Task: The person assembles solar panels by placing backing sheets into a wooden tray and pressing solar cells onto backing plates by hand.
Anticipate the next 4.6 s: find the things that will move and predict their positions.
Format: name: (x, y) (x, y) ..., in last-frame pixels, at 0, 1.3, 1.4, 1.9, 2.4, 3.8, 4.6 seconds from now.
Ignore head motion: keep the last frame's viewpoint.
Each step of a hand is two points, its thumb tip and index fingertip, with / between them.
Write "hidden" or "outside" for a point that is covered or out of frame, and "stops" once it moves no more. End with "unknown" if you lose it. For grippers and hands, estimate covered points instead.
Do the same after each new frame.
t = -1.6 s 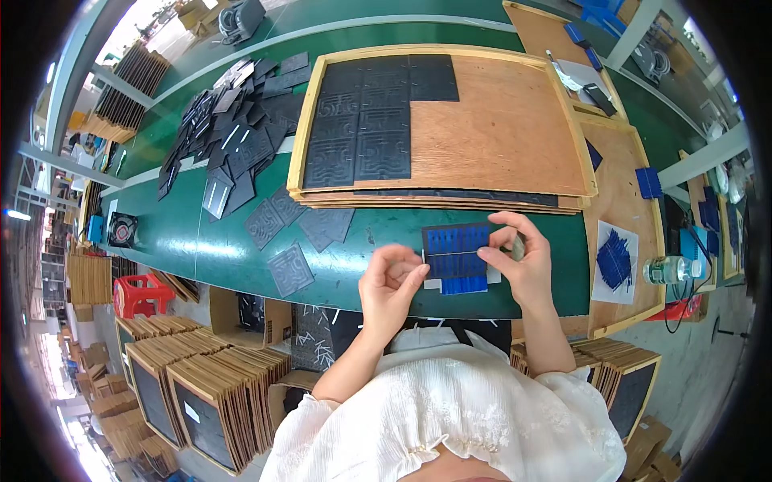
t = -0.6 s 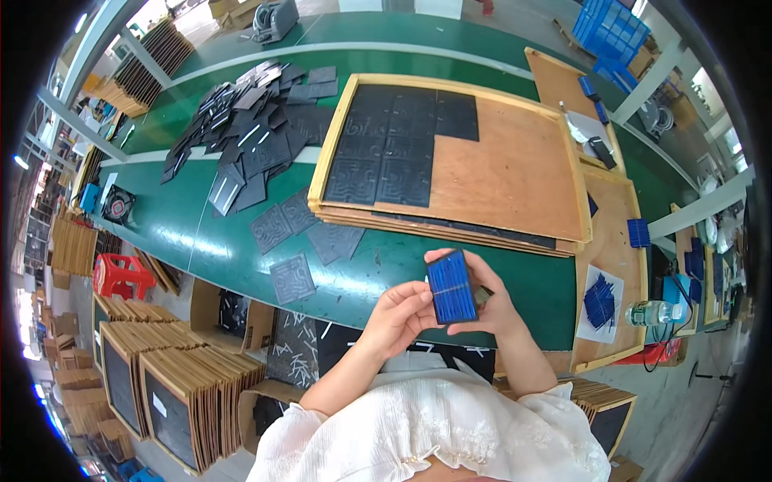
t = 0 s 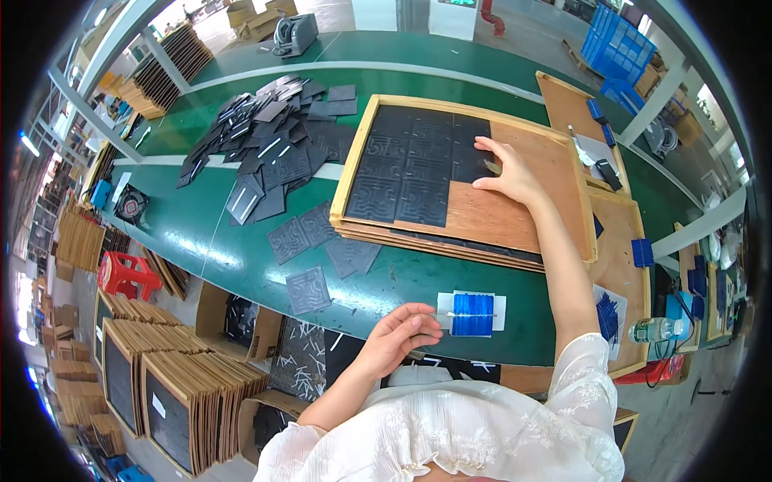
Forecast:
black backing plate: (309, 290) (315, 297) (316, 291) (371, 306) (423, 307) (414, 305) (441, 311)
small olive thread snips: (493, 166) (663, 196) (663, 204) (443, 296) (433, 338) (487, 331) (486, 335)
left hand: (415, 317)/(431, 307) (328, 313)/(297, 272) (330, 311)/(297, 272) (392, 325)/(341, 276) (399, 288)/(435, 275) (404, 338)/(408, 272) (440, 344)/(436, 277)
right hand: (477, 187)/(477, 137) (644, 296)/(652, 245) (638, 295)/(645, 250) (408, 315)/(412, 285) (412, 353)/(423, 321) (470, 340)/(474, 302) (462, 345)/(471, 297)

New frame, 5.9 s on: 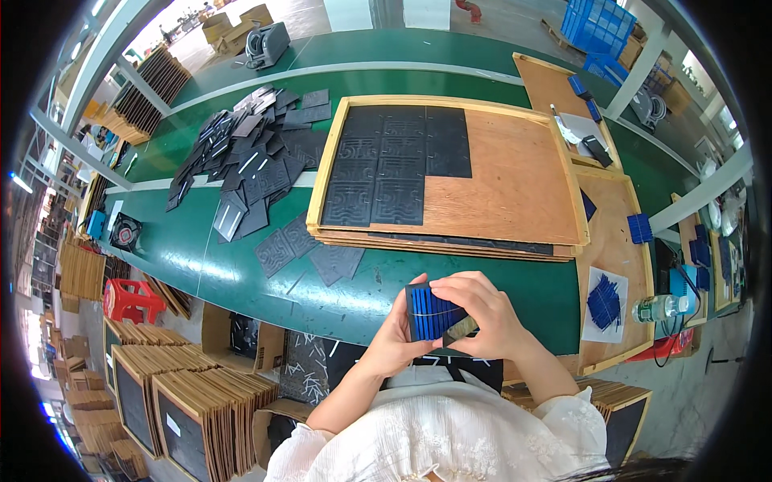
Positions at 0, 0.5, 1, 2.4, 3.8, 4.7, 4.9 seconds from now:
black backing plate: (429, 313) (430, 313) (431, 313) (434, 306) (439, 305) (438, 300) (444, 304)
small olive thread snips: (462, 328) (463, 327) (462, 327) (480, 313) (465, 306) (484, 289) (495, 311)
left hand: (441, 346)/(424, 276) (440, 345)/(423, 277) (440, 345)/(422, 276) (424, 318)/(421, 276) (425, 317)/(426, 278) (410, 305)/(408, 300) (411, 301)/(416, 300)
right hand: (445, 337)/(437, 292) (443, 338)/(437, 292) (441, 338)/(437, 290) (451, 323)/(453, 289) (434, 315)/(450, 263) (458, 302)/(466, 279) (461, 322)/(465, 262)

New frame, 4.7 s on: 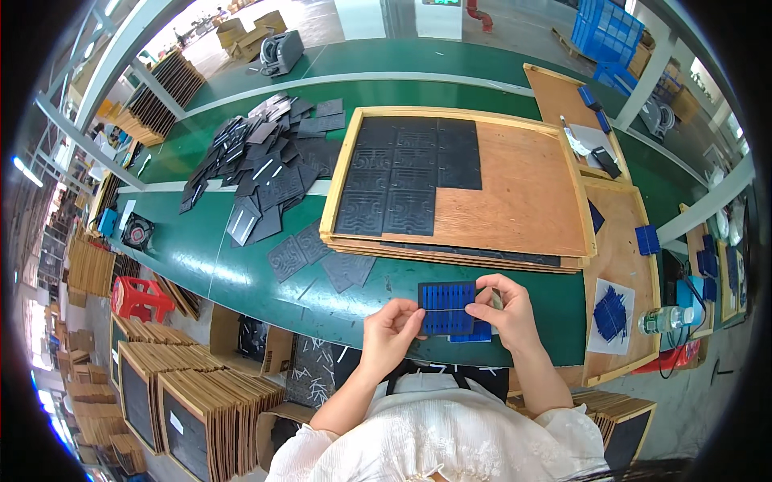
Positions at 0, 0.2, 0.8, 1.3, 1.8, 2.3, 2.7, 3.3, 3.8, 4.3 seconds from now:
black backing plate: (448, 308) (453, 312) (465, 204) (460, 198) stops
black backing plate: (356, 269) (356, 269) (378, 285) (375, 286) (422, 320) (425, 323) (404, 306) (407, 305) (428, 311) (435, 314)
blue solar cell string: hidden hidden (472, 320) (472, 320) (472, 320) (472, 320) (472, 320) (469, 320) (466, 321) (447, 316)
small olive thread snips: (492, 299) (502, 321) (488, 216) (492, 214) (479, 276) (462, 338) (446, 382) (488, 335) (489, 337) (469, 335)
left hand: (420, 313)/(418, 308) (421, 309)/(426, 309) (388, 310)/(367, 279) (384, 311)/(357, 267) (400, 308)/(443, 303) (404, 299)/(443, 304) (373, 286)/(404, 271) (412, 342)/(399, 272) (434, 343)/(422, 277) (437, 347)/(430, 280)
right hand: (466, 311)/(475, 289) (469, 331)/(474, 272) (470, 229)/(476, 171) (468, 222)/(473, 170) (432, 311)/(445, 297) (425, 345)/(435, 328) (436, 379)/(428, 367) (471, 343)/(473, 308) (461, 348)/(468, 302) (447, 344)/(448, 298)

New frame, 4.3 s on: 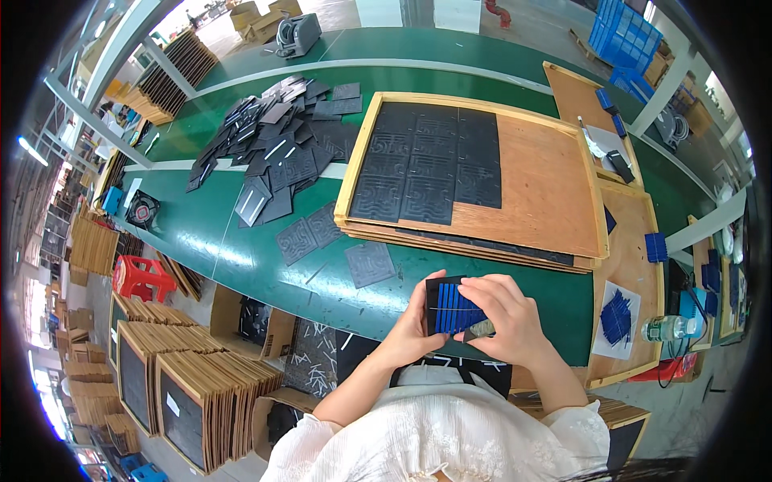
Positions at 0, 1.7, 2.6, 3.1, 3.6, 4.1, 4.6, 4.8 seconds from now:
small olive thread snips: (480, 329) (480, 327) (484, 323) (485, 324) (485, 323) (509, 314) (499, 313) (496, 314)
left hand: (446, 339)/(443, 270) (449, 338)/(441, 269) (458, 343)/(445, 271) (460, 343)/(447, 272) (458, 344)/(445, 272) (452, 324)/(439, 268) (449, 320)/(437, 269) (448, 317)/(435, 269)
right hand: (457, 337)/(463, 290) (460, 335)/(463, 286) (465, 331)/(461, 286) (466, 331)/(463, 286) (468, 331)/(462, 286) (475, 324)/(482, 285) (469, 322)/(470, 295) (468, 320)/(469, 293)

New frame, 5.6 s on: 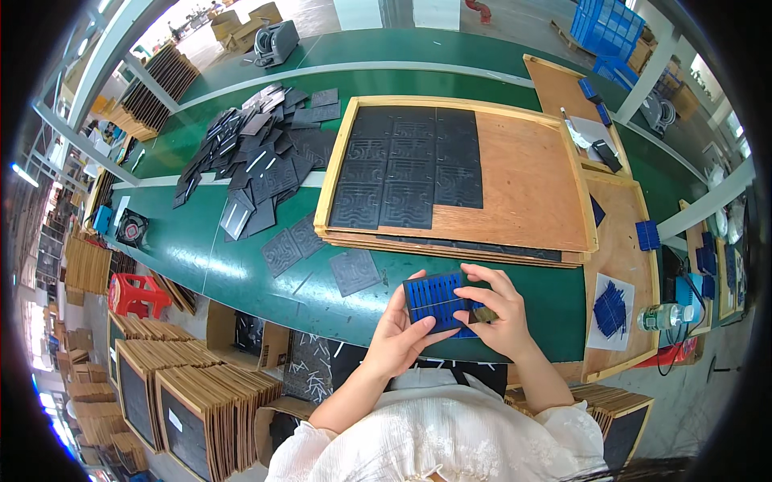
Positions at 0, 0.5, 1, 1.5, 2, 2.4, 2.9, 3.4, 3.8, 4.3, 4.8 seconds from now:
black backing plate: (435, 302) (437, 301) (444, 305) (450, 298) (461, 309) (465, 221) (458, 217) stops
black backing plate: (355, 272) (355, 272) (355, 272) (355, 272) (355, 272) (359, 276) (394, 326) (423, 313) (438, 324) (423, 306) (413, 293)
blue solar cell string: (437, 302) (437, 300) (444, 305) (450, 298) (461, 309) hidden hidden hidden hidden hidden hidden
small olive thread snips: (484, 315) (493, 310) (482, 298) (502, 291) (497, 304) (487, 229) (488, 231) (472, 301) (461, 292) (442, 345) (423, 390)
left hand: (432, 318)/(421, 272) (428, 312)/(422, 271) (427, 314)/(428, 277) (416, 314)/(409, 300) (424, 311)/(432, 308) (366, 300)/(344, 267) (390, 356)/(391, 331) (413, 325)/(414, 295) (405, 302)/(459, 304) (394, 289)/(443, 282) (431, 311)/(384, 259)
right hand: (455, 317)/(457, 292) (460, 319)/(466, 283) (448, 308)/(464, 261) (473, 298)/(480, 272) (451, 359)/(453, 268) (466, 249)/(475, 184) (460, 245)/(471, 187) (439, 309)/(439, 298) (442, 303)/(460, 286) (416, 371)/(427, 355) (416, 386)/(410, 376)

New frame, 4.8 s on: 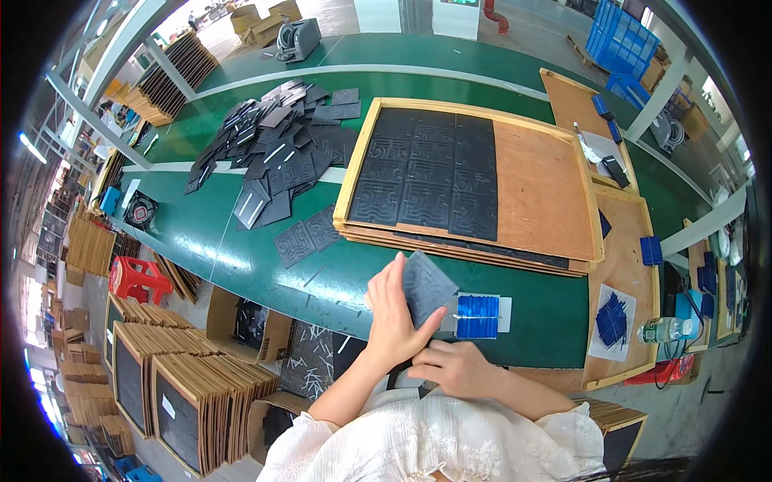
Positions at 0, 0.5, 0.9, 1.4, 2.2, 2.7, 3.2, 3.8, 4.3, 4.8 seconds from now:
black backing plate: (427, 288) (414, 297) (413, 306) (412, 301) (447, 312) (448, 313) (450, 317) (449, 315) (457, 314) (458, 309)
blue solar cell string: (478, 317) (478, 314) (480, 314) (484, 312) (461, 311) (464, 309) stops
small olive thread snips: (428, 387) (497, 334) (492, 331) (499, 333) (481, 334) (481, 331) (481, 330) (482, 328) (486, 328) (505, 321)
left hand: (440, 309)/(399, 255) (395, 291)/(397, 259) (406, 319)/(403, 275) (422, 335)/(403, 271) (450, 344)/(440, 279) (453, 347)/(442, 279) (458, 347)/(445, 281) (458, 348)/(445, 281) (445, 325)/(445, 282) (451, 325)/(444, 280)
right hand: (421, 383)/(416, 372) (473, 340)/(477, 317) (475, 340)/(476, 301) (478, 342)/(481, 300) (458, 343)/(463, 297) (462, 338)/(459, 294) (460, 339)/(459, 294) (462, 338)/(460, 293) (467, 336)/(466, 294) (471, 330)/(476, 301)

